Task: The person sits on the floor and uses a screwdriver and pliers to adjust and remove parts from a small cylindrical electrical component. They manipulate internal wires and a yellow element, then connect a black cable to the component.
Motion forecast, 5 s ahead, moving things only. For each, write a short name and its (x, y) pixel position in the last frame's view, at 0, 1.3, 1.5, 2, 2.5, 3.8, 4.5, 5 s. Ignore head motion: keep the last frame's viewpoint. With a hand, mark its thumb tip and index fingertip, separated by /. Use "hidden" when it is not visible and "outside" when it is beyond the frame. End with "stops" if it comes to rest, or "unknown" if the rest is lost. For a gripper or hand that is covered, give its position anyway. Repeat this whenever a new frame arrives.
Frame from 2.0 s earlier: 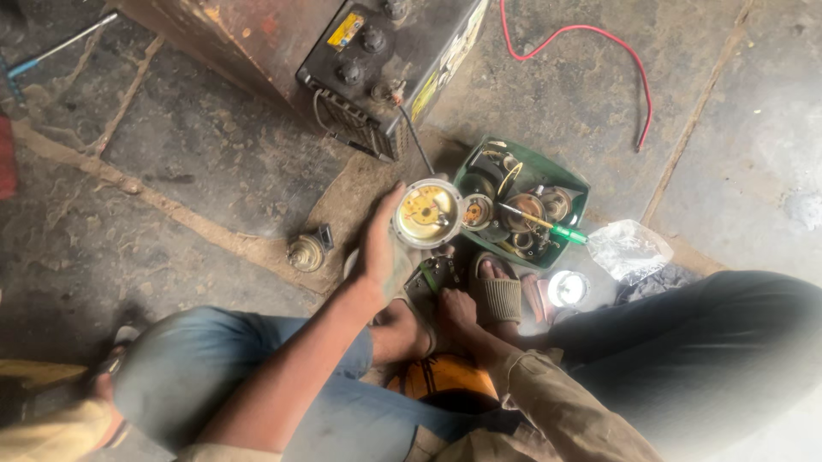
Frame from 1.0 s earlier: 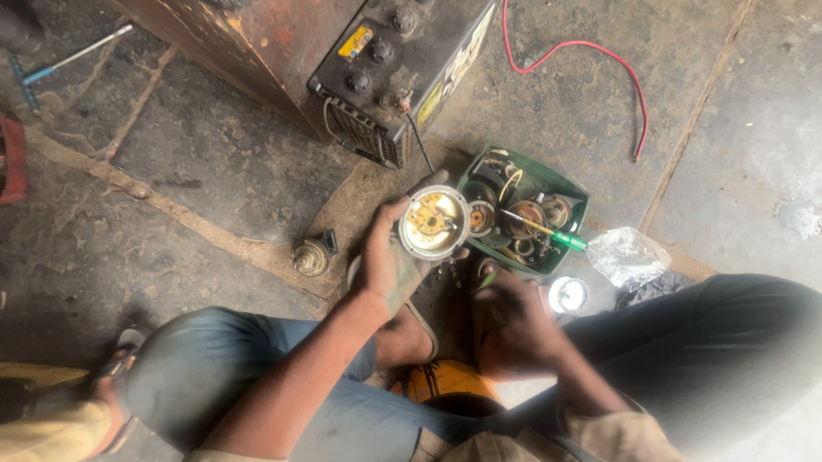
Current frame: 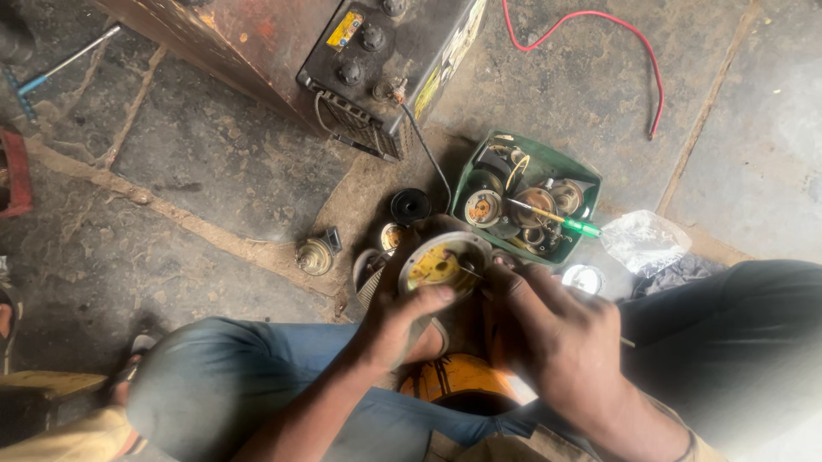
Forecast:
thin green hacksaw blade: (539, 303) (532, 301) (534, 302) (529, 302) (523, 300) (508, 316) (507, 316) (494, 316)
left hand: (445, 298)/(457, 237) (460, 288)/(462, 237) (461, 287)/(464, 238) (450, 286)/(459, 244) (458, 287)/(471, 250) (409, 253)/(456, 251) (410, 247)/(464, 239) (401, 257)/(452, 233)
right hand: (496, 311)/(497, 263) (480, 300)/(483, 262) (481, 298)/(484, 265) (476, 304)/(483, 268) (478, 287)/(474, 261) (458, 302)/(469, 281) (464, 305)/(465, 288) (450, 310)/(456, 290)

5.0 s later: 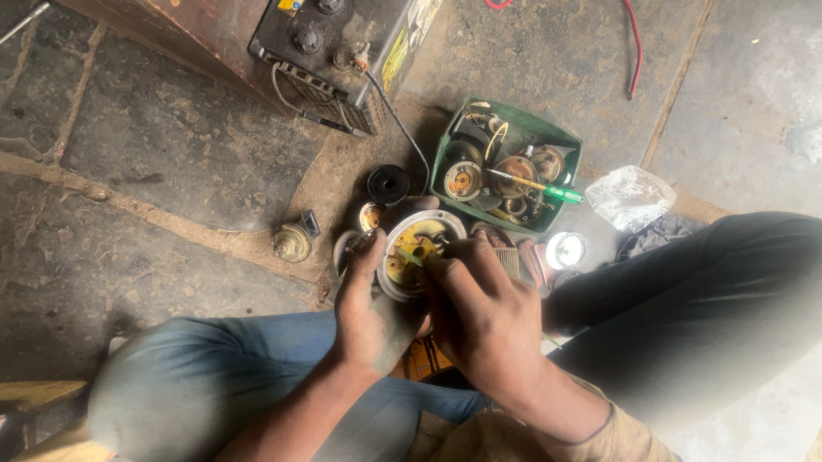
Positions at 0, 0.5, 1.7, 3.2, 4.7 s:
thin green hacksaw blade: (475, 293) (465, 295) (462, 286) (460, 291) (500, 286)
right hand: (429, 290)/(433, 268) (420, 292)/(423, 266) (408, 270)/(420, 257) (414, 288)/(420, 266) (447, 279)/(452, 267)

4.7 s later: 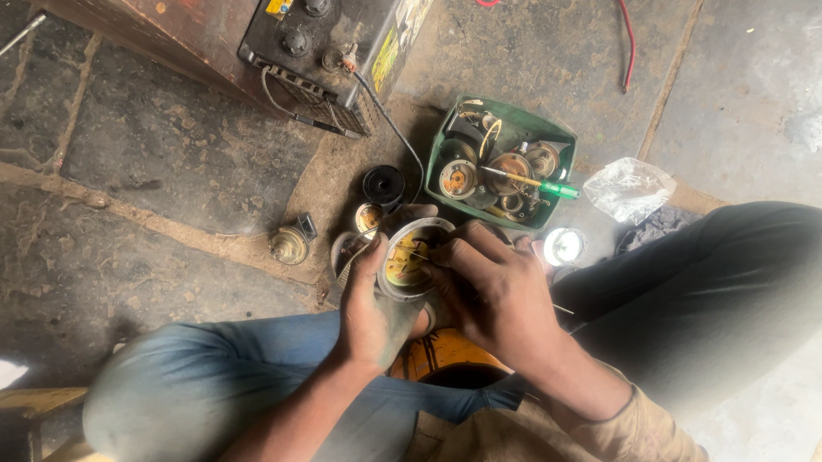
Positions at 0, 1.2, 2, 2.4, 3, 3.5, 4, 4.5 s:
thin green hacksaw blade: (491, 282) (453, 280) (481, 257) (510, 239) (507, 233) (495, 237) (510, 242) (508, 252)
left hand: (375, 237)/(426, 213) (360, 230)/(411, 195) (370, 232)/(419, 200) (390, 231)/(435, 214) (402, 226)/(441, 228) (409, 220)/(443, 239) (398, 215)/(443, 245) (385, 218)/(427, 220)
right hand: (438, 278)/(442, 265) (410, 274)/(415, 253) (448, 261)/(447, 237) (447, 249)/(454, 228) (426, 249)/(457, 239) (431, 249)/(462, 248) (464, 226)/(464, 213) (455, 259)/(465, 244)

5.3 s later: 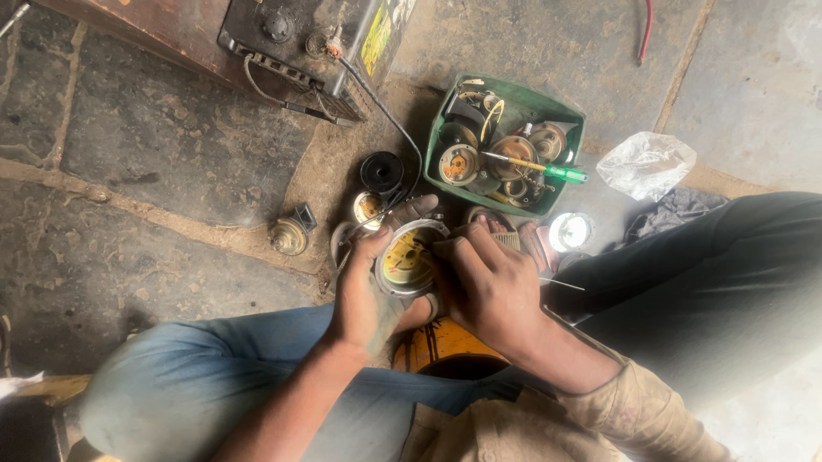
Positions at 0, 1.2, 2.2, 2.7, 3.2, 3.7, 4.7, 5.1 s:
thin green hacksaw blade: (503, 269) (481, 275) (484, 259) (485, 260) (485, 267) (484, 269) (476, 259) (480, 261)
left hand: (380, 230)/(430, 206) (389, 232)/(431, 223) (369, 221)/(409, 212) (374, 222)/(419, 211) (382, 230)/(425, 216) (387, 240)/(423, 222) (396, 243)/(424, 226) (398, 240)/(427, 225)
right hand: (437, 265)/(443, 250) (430, 259)/(446, 251) (428, 246)/(438, 226) (422, 248)/(428, 230) (422, 255)/(428, 239) (425, 262)/(425, 245) (428, 262)/(433, 252) (425, 258)/(433, 253)

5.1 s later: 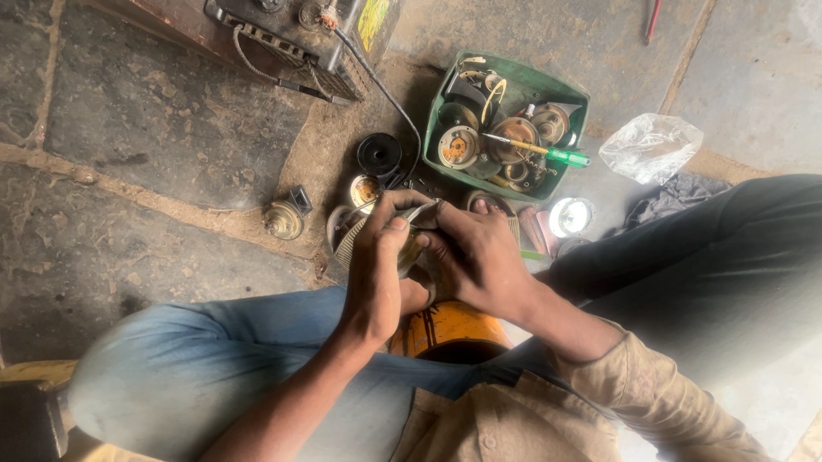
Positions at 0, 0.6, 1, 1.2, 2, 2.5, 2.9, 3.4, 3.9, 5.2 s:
round metal housing with yellow insert: (414, 237) (411, 233) (367, 220) (360, 220) (341, 195) (362, 192) (348, 188) (329, 169) (328, 169) (15, 111)
thin green hacksaw blade: (482, 245) (484, 243) (485, 213) (486, 202) (486, 202) (486, 202) (486, 202) (486, 202) (486, 202) hidden
left hand: (397, 223)/(427, 209) (390, 211)/(429, 197) (327, 184)/(378, 178) (320, 190)/(371, 186) (313, 164)/(345, 165) (332, 164)/(363, 159) (320, 165)/(341, 160) (318, 160)/(320, 148) (282, 149)/(317, 139) outside
right hand: (425, 242)/(433, 237) (425, 234)/(435, 227) (468, 202)/(456, 189) (582, 201)/(563, 145) (620, 242)/(652, 233) (556, 201)/(573, 180) (526, 175)/(533, 156) (502, 138)/(499, 126) (492, 169)/(498, 136) (512, 129)/(526, 124)

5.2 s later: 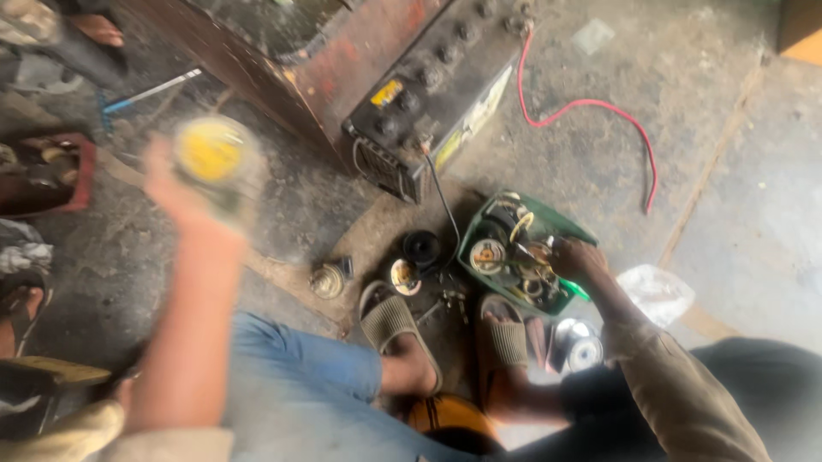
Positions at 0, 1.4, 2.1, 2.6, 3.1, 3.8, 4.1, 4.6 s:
round metal housing with yellow insert: (214, 154) (200, 152) (286, 193) (383, 246) (380, 237) (410, 247) (412, 255) (416, 262)
red-handled pliers: hidden hidden outside (156, 201) (423, 257) (462, 309) (436, 309) (437, 317)
left hand: (149, 139)/(201, 123) (136, 143)/(195, 124) (235, 184)/(284, 173) (351, 233)/(382, 225) (346, 227)/(370, 217) (389, 252)/(404, 241) (396, 265)/(395, 251) (377, 255)/(422, 233)
right hand: (533, 252)/(545, 251) (522, 260)/(521, 249) (330, 262)/(323, 243) (170, 238)/(163, 190) (459, 239)/(458, 228) (462, 334)/(457, 316) (452, 328)/(433, 317) (461, 327)/(439, 342)

